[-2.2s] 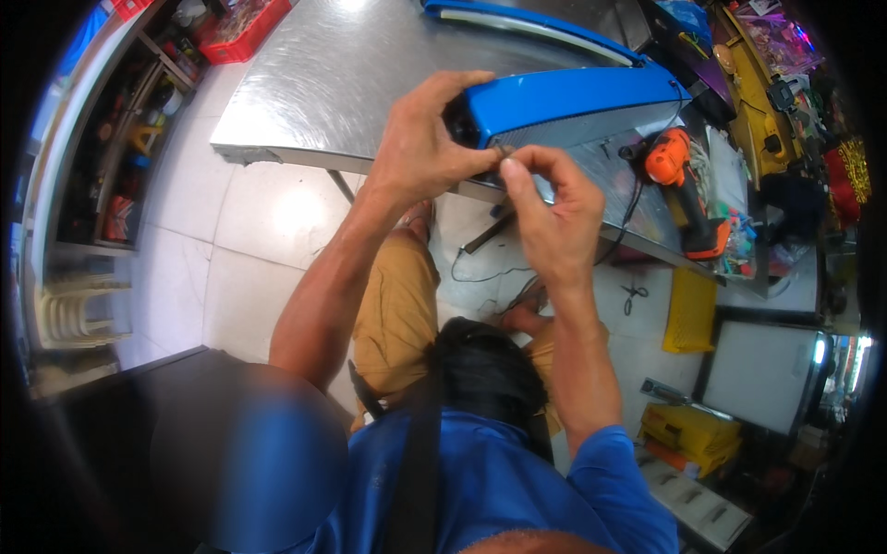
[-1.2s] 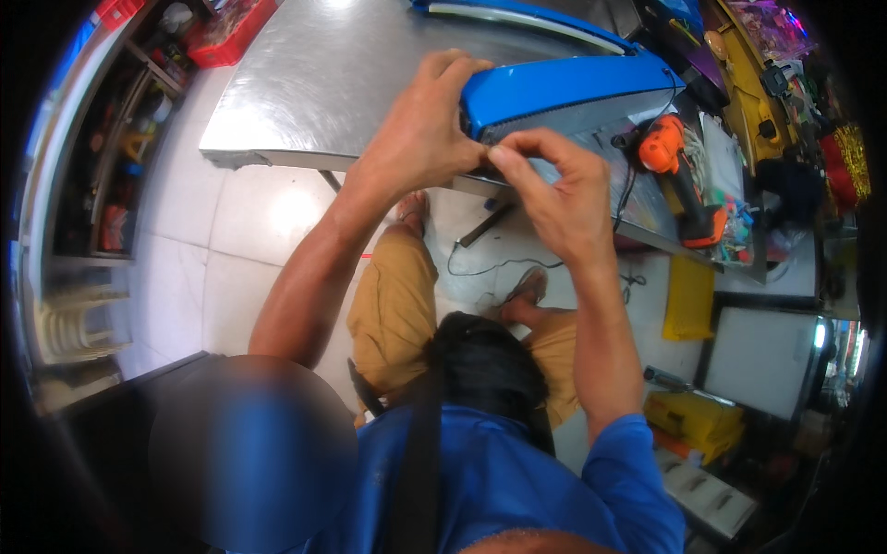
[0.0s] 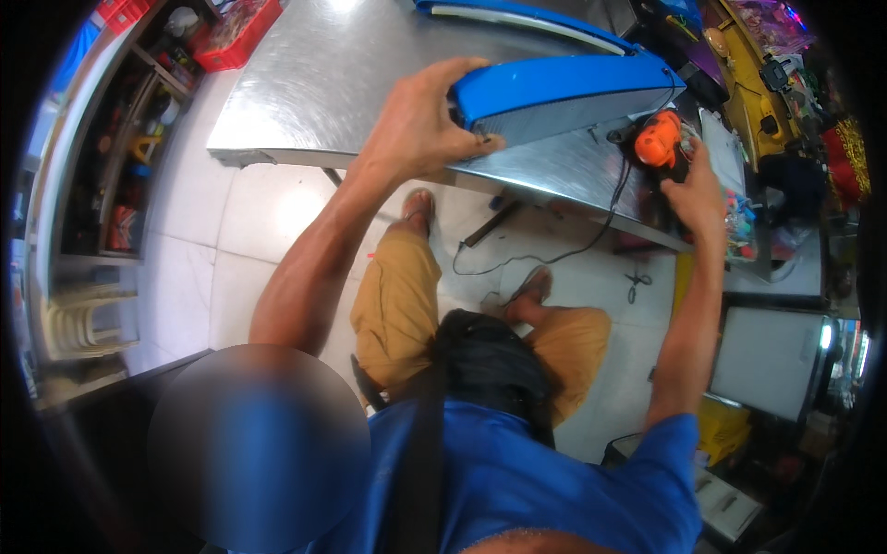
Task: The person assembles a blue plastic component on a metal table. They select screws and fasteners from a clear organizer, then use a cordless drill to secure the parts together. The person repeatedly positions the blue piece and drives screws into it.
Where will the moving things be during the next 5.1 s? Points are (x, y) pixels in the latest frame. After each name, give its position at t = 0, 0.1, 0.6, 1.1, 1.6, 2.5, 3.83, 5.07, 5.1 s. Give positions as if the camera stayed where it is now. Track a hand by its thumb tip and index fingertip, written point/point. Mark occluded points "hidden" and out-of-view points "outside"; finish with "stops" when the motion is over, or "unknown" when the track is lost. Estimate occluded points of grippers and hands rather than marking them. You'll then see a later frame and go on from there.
orange and black cordless drill: (667, 150) (666, 150) (741, 260) (555, 300) (551, 280) (552, 271) (545, 267) (550, 260) (549, 260)
small metal screw: (482, 136) (484, 134) (482, 127) (484, 124) (487, 126) (486, 126) (480, 120) stops
right hand: (671, 168)/(687, 133) (667, 168)/(680, 133) (705, 270)/(730, 257) (525, 295)/(557, 263) (525, 282)/(534, 264) (521, 281)/(541, 239) (517, 267)/(543, 217) (514, 263)/(544, 207) (513, 264)/(543, 207)

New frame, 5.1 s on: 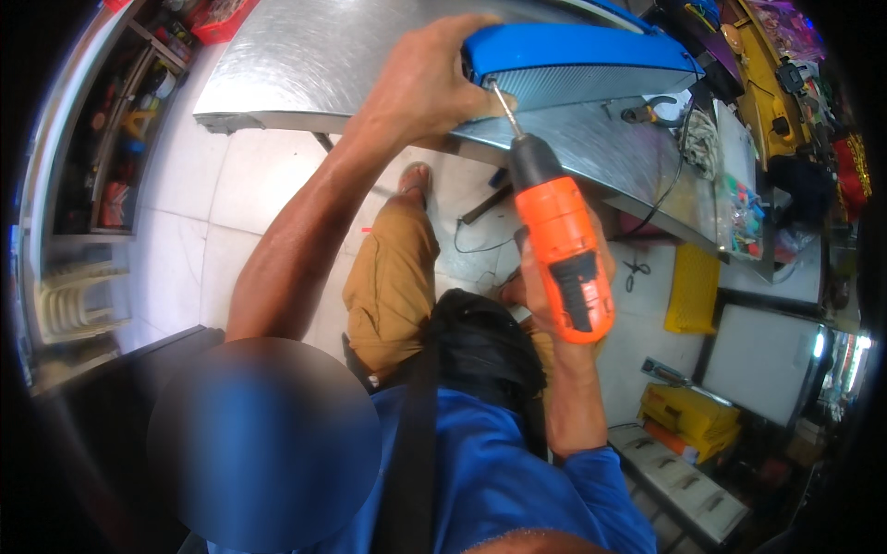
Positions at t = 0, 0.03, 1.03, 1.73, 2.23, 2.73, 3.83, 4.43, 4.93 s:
orange and black cordless drill: (561, 241) (560, 241) (562, 234) (571, 230) (560, 232) (564, 237) (564, 248) (604, 265) (736, 184)
left hand: (510, 110)/(492, 25) (509, 110)/(491, 25) (511, 105)/(489, 23) (528, 102)/(489, 28) (525, 100)/(490, 26) (524, 101)/(492, 26) (522, 101)/(501, 23) (482, 94)/(502, 87) (486, 98)/(503, 88)
right hand: (520, 242)/(557, 182) (519, 243)/(555, 182) (520, 232)/(571, 168) (525, 231)/(584, 172) (518, 242)/(565, 173) (525, 243)/(576, 174) (525, 249)/(571, 187) (565, 264)/(620, 202) (710, 192)/(759, 153)

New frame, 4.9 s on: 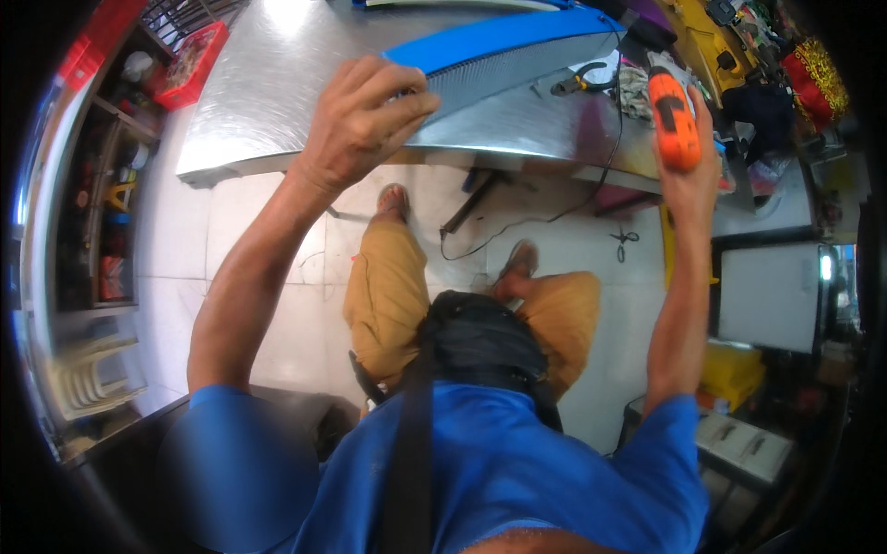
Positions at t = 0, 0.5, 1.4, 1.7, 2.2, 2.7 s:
orange and black cordless drill: (672, 120) (620, 94) stops
left hand: (419, 109)/(430, 96) (510, 137)/(511, 130) (394, 113)/(386, 79) (400, 138)/(394, 100) (416, 123)/(415, 61) (430, 126)/(410, 52)
right hand: (655, 137)/(691, 85) (618, 116)/(632, 66) (471, 110)/(465, 72) (433, 126)/(436, 78) (428, 116)/(450, 76) (440, 109)/(456, 81)

